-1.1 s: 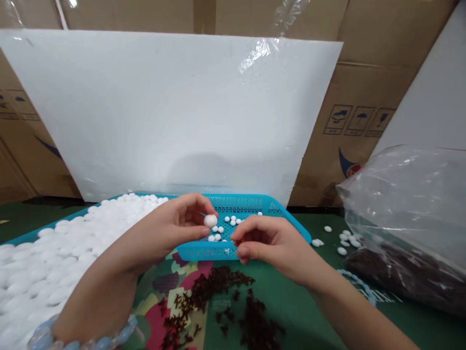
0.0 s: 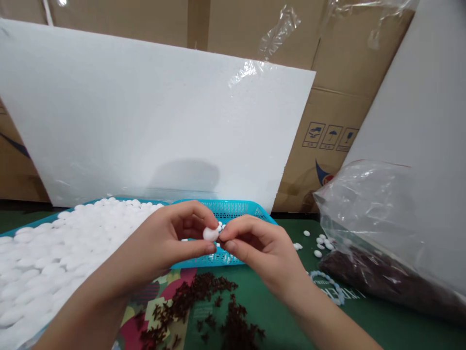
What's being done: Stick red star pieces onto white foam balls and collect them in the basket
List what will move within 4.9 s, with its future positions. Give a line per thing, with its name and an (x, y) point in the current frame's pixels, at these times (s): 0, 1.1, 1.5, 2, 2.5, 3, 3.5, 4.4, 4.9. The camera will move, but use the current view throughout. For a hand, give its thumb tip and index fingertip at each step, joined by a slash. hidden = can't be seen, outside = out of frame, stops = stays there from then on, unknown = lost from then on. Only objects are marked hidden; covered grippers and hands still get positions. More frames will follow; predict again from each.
white foam ball: (210, 234) (210, 243) (211, 247) (215, 247) (217, 250) (217, 250) (220, 254) (225, 255) (216, 243)
dark red star piece: (220, 240) (220, 251) (221, 253) (225, 253) hidden hidden hidden (233, 257) (215, 250)
left hand: (217, 245)/(213, 237) (218, 257)/(215, 247) (220, 258)/(216, 251) (222, 258)/(216, 256) (226, 260)/(214, 260) (227, 258)/(214, 263) (230, 268)/(215, 267) (233, 262)/(229, 265) (216, 250)/(228, 242)
right hand: (222, 247)/(220, 249) (223, 253)/(219, 259) (224, 250)/(221, 263) (232, 244)/(225, 264) (232, 243)/(227, 263) (233, 242)/(227, 262) (235, 244)/(231, 267) (235, 250)/(253, 245) (222, 250)/(231, 245)

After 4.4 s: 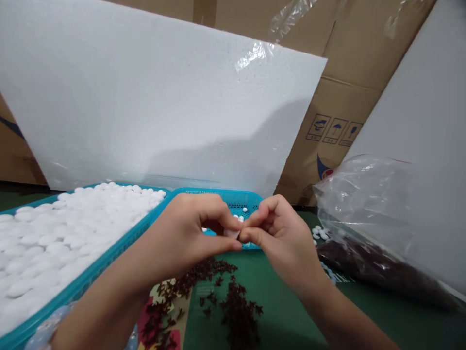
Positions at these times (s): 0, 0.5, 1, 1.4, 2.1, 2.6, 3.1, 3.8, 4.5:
white foam ball: (232, 234) (223, 221) (227, 229) (228, 233) (232, 220) (244, 234) (246, 220) (243, 225) (255, 229)
dark red star piece: (239, 236) (223, 228) (234, 225) (231, 231) (231, 230) hidden hidden hidden hidden
left hand: (239, 241)/(236, 243) (223, 229)/(237, 219) (226, 230)/(228, 223) (230, 236)/(234, 235) (231, 233)/(238, 204) (242, 246)/(248, 249) (245, 229)/(251, 235) (239, 234)/(246, 218) (245, 242)/(263, 227)
right hand: (241, 230)/(259, 225) (229, 229)/(238, 224) (233, 229)/(234, 235) (233, 229)/(231, 242) (237, 231)/(240, 220) (245, 234)/(239, 231) (240, 226)/(258, 219) (240, 246)/(250, 217) (255, 238)/(255, 230)

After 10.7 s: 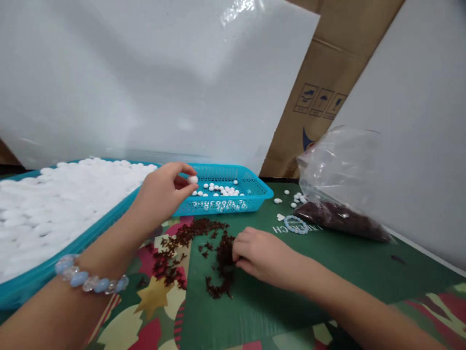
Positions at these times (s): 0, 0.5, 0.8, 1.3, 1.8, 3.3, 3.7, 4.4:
white foam ball: (193, 180) (193, 180) (206, 183) (211, 184) (211, 186) (212, 205) (215, 211) (213, 195)
dark red star piece: hidden hidden hidden hidden (223, 188) (224, 209) (223, 211) hidden
left hand: (200, 187)/(198, 179) (197, 179)/(199, 167) (206, 183)/(213, 176) (215, 184)/(217, 169) (216, 191)/(213, 178) (202, 193)/(215, 195) (226, 213)/(212, 226) (201, 203)/(219, 166)
right hand: (239, 262)/(238, 267) (217, 194)/(215, 199) (232, 192)/(232, 185) (228, 186)/(228, 194) (223, 193)/(221, 187) (224, 199)/(225, 215) (221, 197)/(227, 216) (207, 205)/(224, 192)

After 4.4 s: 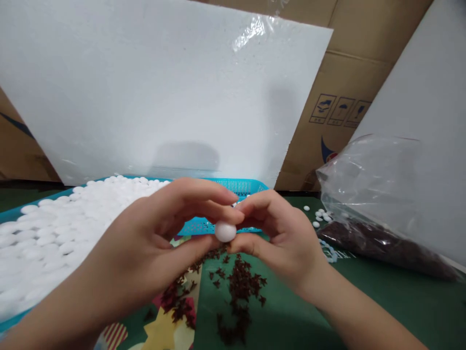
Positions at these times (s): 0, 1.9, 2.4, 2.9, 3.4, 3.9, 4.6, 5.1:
white foam ball: (226, 230) (242, 263) (232, 236) (237, 256) (243, 242) (235, 226) (228, 220) (236, 221)
dark red star piece: hidden hidden (234, 217) hidden hidden hidden hidden (244, 208)
left hand: (213, 237)/(233, 203) (241, 252)/(235, 277) (240, 257)/(225, 233) unknown
right hand: (219, 239)/(238, 224) (247, 235)/(259, 275) (250, 236)/(235, 246) (234, 249)/(230, 263) unknown

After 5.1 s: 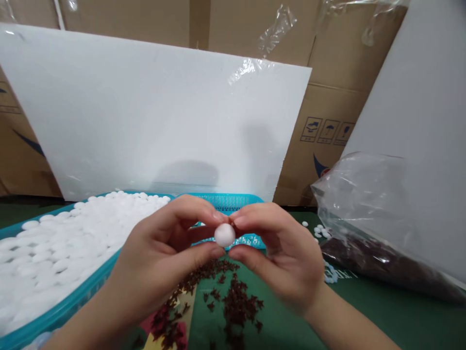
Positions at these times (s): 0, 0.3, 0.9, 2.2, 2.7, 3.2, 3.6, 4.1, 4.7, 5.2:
white foam ball: (224, 234) (227, 233) (222, 232) (236, 207) hidden hidden hidden hidden hidden hidden
white foam ball: hidden hidden hidden hidden hidden hidden hidden hidden (112, 236) (171, 241)
left hand: (222, 242)/(227, 228) (224, 240)/(224, 220) (221, 233)/(226, 216) unknown
right hand: (230, 244)/(232, 236) (236, 231)/(230, 237) (229, 239)/(225, 232) (241, 215)/(232, 205) (238, 216)/(231, 206) (216, 305)/(207, 308) (206, 299)/(203, 308) (200, 280)/(186, 299) (200, 275)/(189, 308) (207, 260)/(204, 284)

